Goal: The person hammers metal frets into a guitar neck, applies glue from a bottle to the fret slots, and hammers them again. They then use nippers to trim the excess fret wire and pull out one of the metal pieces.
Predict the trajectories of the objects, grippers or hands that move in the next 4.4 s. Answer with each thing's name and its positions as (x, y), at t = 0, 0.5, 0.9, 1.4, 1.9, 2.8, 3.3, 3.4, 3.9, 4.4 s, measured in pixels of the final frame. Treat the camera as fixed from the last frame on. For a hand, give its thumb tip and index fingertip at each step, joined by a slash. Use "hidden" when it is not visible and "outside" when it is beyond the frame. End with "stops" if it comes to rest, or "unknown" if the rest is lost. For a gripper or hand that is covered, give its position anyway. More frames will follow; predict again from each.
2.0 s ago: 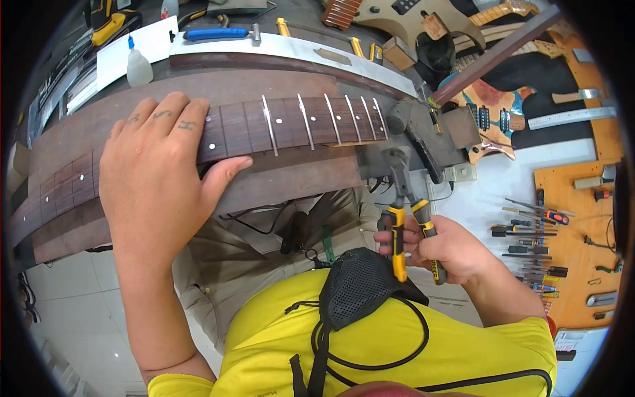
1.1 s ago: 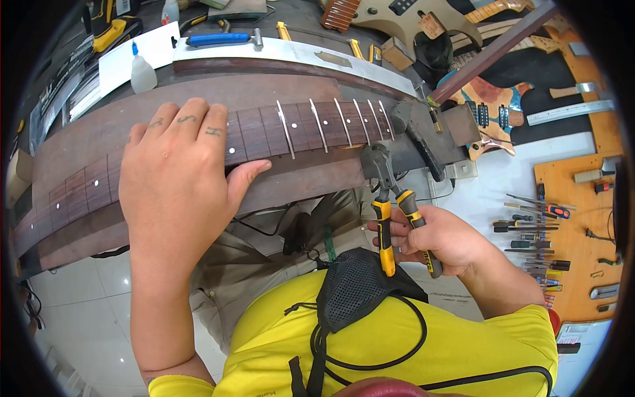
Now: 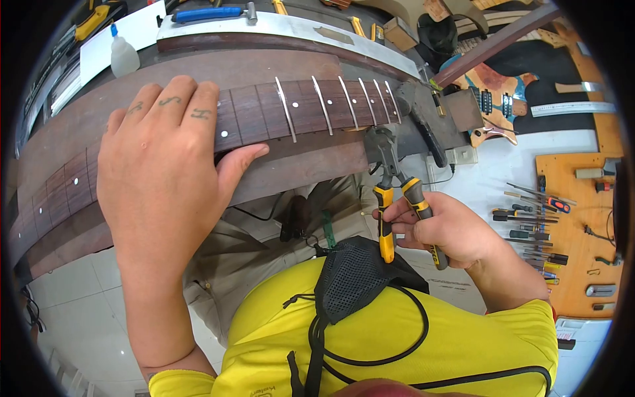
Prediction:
right hand: (413, 236)/(391, 216) (409, 232)/(390, 216) (407, 230)/(390, 214) (408, 230)/(389, 211) (401, 217)/(378, 211) (412, 251)/(376, 210) (389, 232)/(380, 228) (385, 223)/(383, 228) (377, 222)/(387, 227) (408, 250)/(381, 219)

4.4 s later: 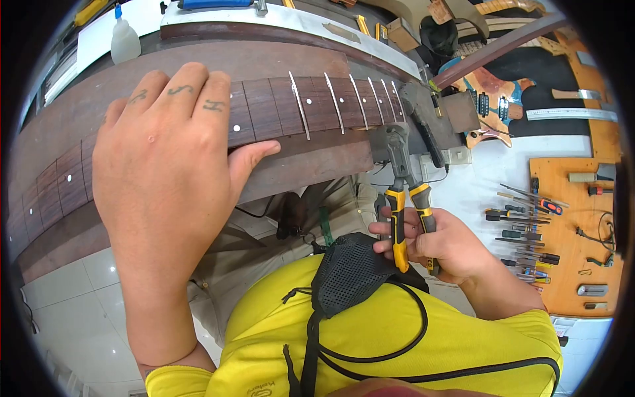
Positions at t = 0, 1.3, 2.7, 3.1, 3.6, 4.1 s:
guitar neck with dark fretboard: (234, 113) hidden (263, 114) stops
right hand: (412, 249)/(383, 218) (410, 246)/(389, 206) (408, 242)/(391, 222) (405, 244)/(388, 221) (405, 245)/(386, 220) (415, 246)/(384, 210)

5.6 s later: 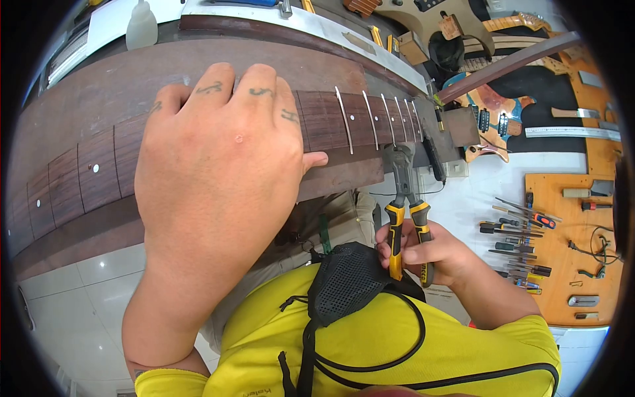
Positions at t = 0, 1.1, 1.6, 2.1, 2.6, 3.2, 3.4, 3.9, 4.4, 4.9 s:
yellow and black end nippers: (406, 200) (405, 205) (409, 211) (407, 213) (406, 212) (408, 214) (417, 213) (414, 217) (415, 212) (453, 244)
guitar neck with dark fretboard: (283, 123) (281, 122) (281, 120) (293, 122) (295, 119) (297, 120) (298, 122) (300, 120) (297, 119) (278, 112)
left hand: (292, 158)/(266, 93) (291, 157)/(264, 92) (292, 157)/(265, 89) (313, 157)/(286, 98) (315, 157)/(286, 97) (319, 157)/(287, 97) (322, 159)/(290, 99) (324, 156)/(293, 94) (320, 156)/(288, 95) (311, 145)/(283, 81)
right hand: (401, 251)/(385, 232) (382, 244)/(388, 244) (405, 265)/(385, 239) (406, 268)/(384, 233) (408, 271)/(386, 232) (407, 271)/(390, 241) (412, 269)/(395, 243) (411, 266)/(392, 244) (414, 265)/(393, 242) (449, 257)/(435, 235)

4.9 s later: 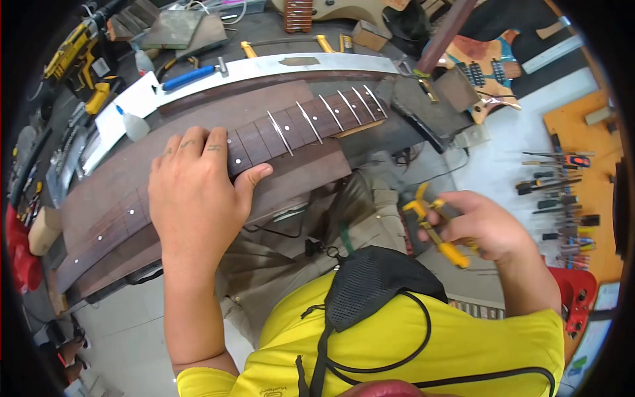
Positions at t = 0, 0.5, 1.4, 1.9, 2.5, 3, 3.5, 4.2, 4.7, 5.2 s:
yellow and black end nippers: (429, 216) (450, 107) (442, 99) (438, 102) (438, 102) (438, 102) (438, 101) (429, 104) (451, 170) (349, 242)
guitar neck with dark fretboard: (236, 151) (190, 166) (187, 169) (183, 163) stops
short piece of metal fret wire: hidden hidden hidden hidden hidden (177, 257) (340, 254) (306, 273) (211, 275) (314, 298)
left hand: (255, 168)/(217, 134) (222, 180)/(197, 134) (211, 191)/(192, 152) (70, 143)/(70, 138) (80, 141)/(81, 138) (142, 238)/(140, 223) (328, 257)/(334, 252) (304, 275)/(310, 265) (218, 294)/(214, 259) (306, 311)/(306, 297)
right hand: (445, 232)/(426, 212) (457, 130)/(459, 123) (438, 111)/(443, 108) (449, 109)/(452, 104) (478, 136)/(475, 130) (459, 140)/(457, 133) (454, 112)/(458, 104) (432, 111)/(439, 103) (448, 229)/(448, 204) (387, 307)/(381, 289)

